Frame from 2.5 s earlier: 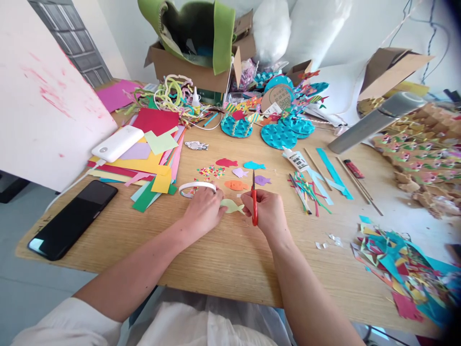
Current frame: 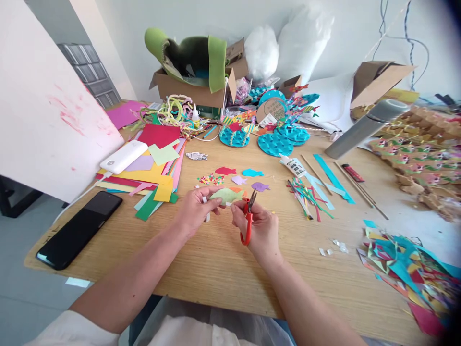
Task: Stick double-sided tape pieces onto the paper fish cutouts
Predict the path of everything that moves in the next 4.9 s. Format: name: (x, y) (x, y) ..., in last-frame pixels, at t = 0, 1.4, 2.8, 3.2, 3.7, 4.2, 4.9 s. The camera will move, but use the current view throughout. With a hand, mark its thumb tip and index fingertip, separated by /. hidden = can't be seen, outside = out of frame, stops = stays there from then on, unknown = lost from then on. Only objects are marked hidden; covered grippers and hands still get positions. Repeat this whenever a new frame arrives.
red-handled scissors: (249, 217) (243, 212) (243, 211) (250, 211) (241, 212) (234, 217) (255, 211)
white double-sided tape roll: (204, 203) (203, 207) (203, 200) (201, 199) (204, 202) (199, 195) (224, 206)
light green paper fish: (226, 196) (224, 202) (224, 202) (225, 202) (225, 209) (230, 226) (230, 226)
left hand: (227, 200)/(226, 189) (230, 204)/(231, 196) (227, 204)/(229, 192) (222, 204)/(226, 190) (227, 209)/(231, 193) (215, 189)/(209, 166) (230, 216)/(233, 182)
right hand: (232, 209)/(231, 212) (231, 209)/(229, 212) (228, 207)/(231, 214) (239, 200)/(243, 209) (233, 210)/(233, 208) (237, 219)/(233, 219) (241, 202)/(242, 201)

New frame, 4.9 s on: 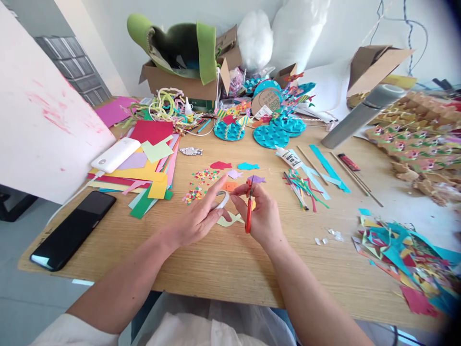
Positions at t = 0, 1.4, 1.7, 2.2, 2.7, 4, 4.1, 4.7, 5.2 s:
red-handled scissors: (249, 204) (240, 216) (239, 219) (238, 221) (238, 221) (232, 216) (232, 216) (227, 233) (245, 217)
white double-sided tape roll: (218, 201) (205, 202) (206, 205) (209, 208) (209, 208) (198, 188) (193, 187) (190, 185) (201, 190)
small white tape piece: hidden hidden hidden hidden hidden (217, 197) (215, 198) (212, 196) (224, 212)
left hand: (224, 210)/(227, 176) (218, 198)/(215, 190) (218, 200)/(217, 192) (221, 205)/(220, 196) (222, 205)/(221, 198) (214, 195)/(213, 199) (216, 198)/(212, 201) (214, 197)/(209, 200) (223, 213)/(220, 214)
right hand: (234, 196)/(236, 194) (222, 212)/(248, 223) (219, 218)/(249, 227) (217, 220)/(247, 230) (217, 218)/(245, 231) (220, 213)/(239, 216) (219, 215)/(238, 217) (217, 232)/(236, 236) (230, 213)/(230, 217)

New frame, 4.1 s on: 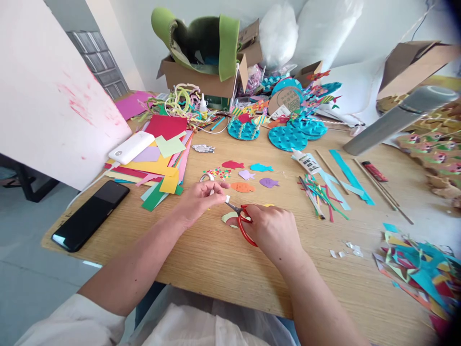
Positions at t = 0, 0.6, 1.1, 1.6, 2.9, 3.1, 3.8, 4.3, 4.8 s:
red-handled scissors: (243, 217) (236, 234) (258, 220) (279, 204) (302, 200) (298, 198) (295, 196) (278, 201) (275, 203)
white double-sided tape roll: (207, 185) (204, 183) (214, 189) (216, 183) (183, 237) (178, 246) stops
orange paper fish: (242, 187) (242, 187) (242, 187) (242, 187) (242, 187) (242, 187) (247, 182) (246, 186) (252, 185)
small white tape piece: (227, 198) (224, 195) (235, 212) hidden hidden hidden hidden hidden hidden
left hand: (228, 198)/(223, 201) (226, 196)/(221, 199) (234, 214)/(231, 215) (224, 194)/(234, 183) (225, 223)/(227, 208) (244, 191)/(241, 188) (241, 189)/(244, 180) (244, 185)/(247, 187) (247, 194)/(251, 186)
right hand: (229, 216)/(249, 219) (226, 233)/(245, 238) (242, 214)/(241, 219) (256, 200)/(257, 204) (277, 189)/(277, 193) (276, 189)/(274, 194) (272, 189)/(272, 196) (257, 195)/(256, 198) (254, 198)/(254, 201)

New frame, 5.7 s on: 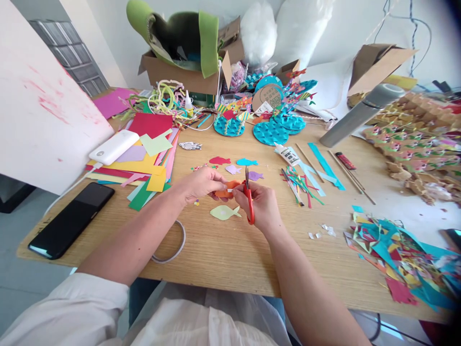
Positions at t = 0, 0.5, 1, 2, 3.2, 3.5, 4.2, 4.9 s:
red-handled scissors: (249, 196) (248, 196) (248, 196) (247, 195) (262, 189) (247, 206) (245, 208) (243, 210)
white double-sided tape roll: (167, 241) (167, 241) (167, 241) (167, 241) (174, 225) (199, 212) (209, 206) (203, 202)
left hand: (233, 190)/(235, 192) (231, 191)/(234, 194) (236, 192)/(235, 195) (235, 195)/(230, 194) (177, 234)/(175, 243) (202, 226)/(197, 233) (218, 218)/(219, 202) (214, 196)/(211, 189)
right hand: (235, 194)/(234, 198) (236, 195)/(235, 199) (231, 193)/(233, 198) (235, 191)/(236, 185) (242, 183)/(244, 179) (224, 203)/(223, 198) (223, 210)/(231, 211) (223, 210)/(232, 217)

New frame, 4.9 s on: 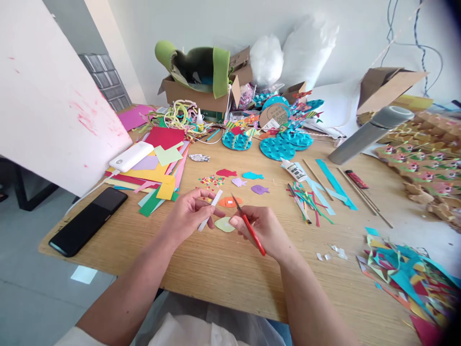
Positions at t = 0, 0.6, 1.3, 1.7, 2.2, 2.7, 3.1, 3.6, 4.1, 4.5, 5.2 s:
red-handled scissors: (246, 223) (241, 229) (240, 227) (240, 225) (240, 220) (236, 222) (232, 227) (248, 224) (248, 224) (291, 201) (287, 199)
white double-sided tape roll: (209, 211) (211, 214) (212, 214) (211, 213) (194, 227) (187, 246) stops
small white tape piece: hidden hidden hidden (225, 200) (227, 196) (222, 201) (216, 207) (227, 215) (231, 216) hidden hidden
left hand: (220, 207)/(217, 200) (223, 213)/(220, 205) (223, 213)/(221, 207) (220, 214)/(221, 206) (202, 233)/(207, 226) (207, 216)/(207, 216) (216, 207)/(213, 210) (225, 221)/(224, 223) (230, 218)/(228, 219) (229, 179)/(228, 178) (225, 176)/(224, 172)
right hand: (227, 221)/(236, 229) (220, 226)/(243, 236) (220, 223)/(242, 236) (220, 222)/(246, 233) (226, 215)/(246, 227) (222, 217)/(241, 227) (219, 225)/(238, 230) (231, 216)/(230, 216) (236, 220)/(238, 225) (269, 195)/(269, 204) (269, 193)/(268, 201)

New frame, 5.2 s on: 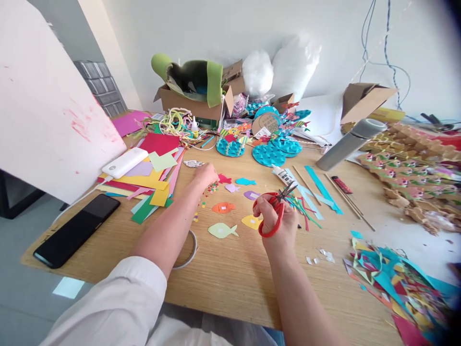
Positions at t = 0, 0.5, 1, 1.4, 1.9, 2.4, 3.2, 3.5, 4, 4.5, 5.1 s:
red paper fish: (223, 179) (249, 185) (254, 196) (252, 196) (252, 195) (250, 196) (227, 190) (224, 194) (218, 198) stops
small white tape piece: hidden hidden (254, 196) (253, 197) hidden hidden (224, 190) (221, 194) (217, 198) stops
left hand: (219, 182)/(218, 178) (243, 186)/(243, 183) (256, 198)/(259, 195) (250, 198)/(258, 196) (252, 198)/(255, 196) (250, 197)/(253, 189) (223, 187)/(227, 185) (216, 192)/(220, 191) (215, 191)/(217, 190) (205, 243)/(198, 240) (176, 264)/(176, 278)
right hand: (259, 199)/(259, 208) (256, 197)/(255, 202) (254, 199)/(252, 203) (254, 199)/(252, 202) (252, 198)/(252, 202) (252, 196)/(258, 190) (262, 192)/(265, 190) (262, 193)/(264, 191) (258, 195)/(259, 193) (251, 199)/(251, 198) (265, 194)/(264, 195)

